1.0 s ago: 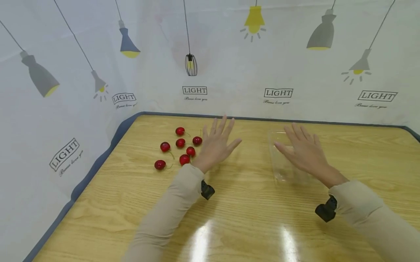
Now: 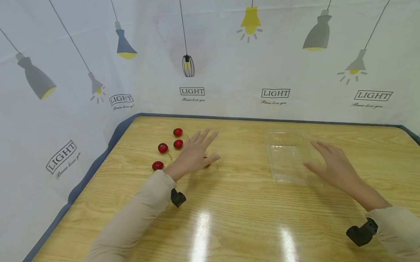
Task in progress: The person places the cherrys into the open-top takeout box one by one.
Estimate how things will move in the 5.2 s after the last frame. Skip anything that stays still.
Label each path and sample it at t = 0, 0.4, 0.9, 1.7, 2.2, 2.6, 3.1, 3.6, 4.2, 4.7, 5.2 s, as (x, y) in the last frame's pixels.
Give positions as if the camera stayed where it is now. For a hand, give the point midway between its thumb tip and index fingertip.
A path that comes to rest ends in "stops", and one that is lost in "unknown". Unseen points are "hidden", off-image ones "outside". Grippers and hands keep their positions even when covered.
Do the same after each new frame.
left hand: (219, 143) (213, 144) (211, 149) (212, 152) (212, 151) (212, 152) (213, 153) (215, 155) (217, 155) (218, 158) (219, 160)
right hand: (303, 150) (309, 156) (313, 160) stops

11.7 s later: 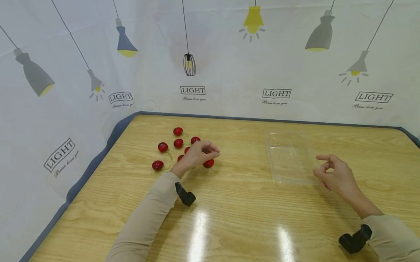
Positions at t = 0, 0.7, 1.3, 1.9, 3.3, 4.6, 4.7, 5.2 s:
red cherry with stem: (208, 163) (219, 162) (220, 160) (225, 160) (230, 167) (249, 155) (250, 151) (257, 145)
left hand: (218, 152) (220, 152) (220, 153) (226, 155) (237, 155) (252, 144) (253, 142) (262, 135)

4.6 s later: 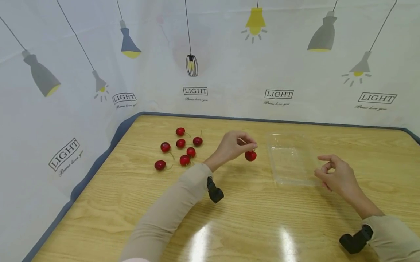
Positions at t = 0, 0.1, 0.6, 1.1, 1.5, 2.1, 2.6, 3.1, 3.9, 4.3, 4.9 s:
red cherry with stem: (251, 155) (251, 152) (259, 146) (270, 139) (277, 135) (282, 132) (289, 140) (288, 149) (295, 155) (292, 159) (293, 161)
left hand: (254, 145) (255, 143) (264, 136) (275, 130) (281, 126) (283, 123) (291, 132) (291, 139) (296, 145) (293, 148) (294, 151)

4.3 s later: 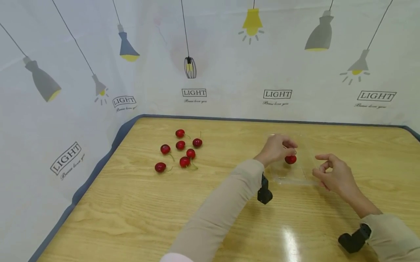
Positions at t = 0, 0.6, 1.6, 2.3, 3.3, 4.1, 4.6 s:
red cherry with stem: (291, 159) (292, 161) (298, 164) stops
left hand: (292, 148) (293, 150) (293, 146) (287, 142) (271, 147) (250, 153) (240, 153)

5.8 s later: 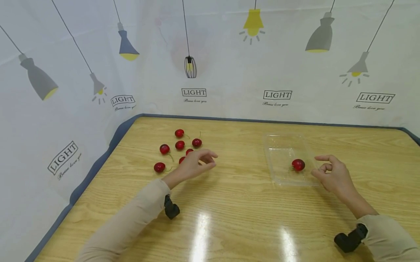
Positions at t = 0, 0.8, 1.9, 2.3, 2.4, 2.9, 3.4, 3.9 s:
red cherry with stem: (189, 151) (189, 151) (191, 153) (192, 154) stops
left hand: (217, 159) (203, 164) (200, 167) (199, 167) (198, 168) (197, 170) (197, 169) (197, 165)

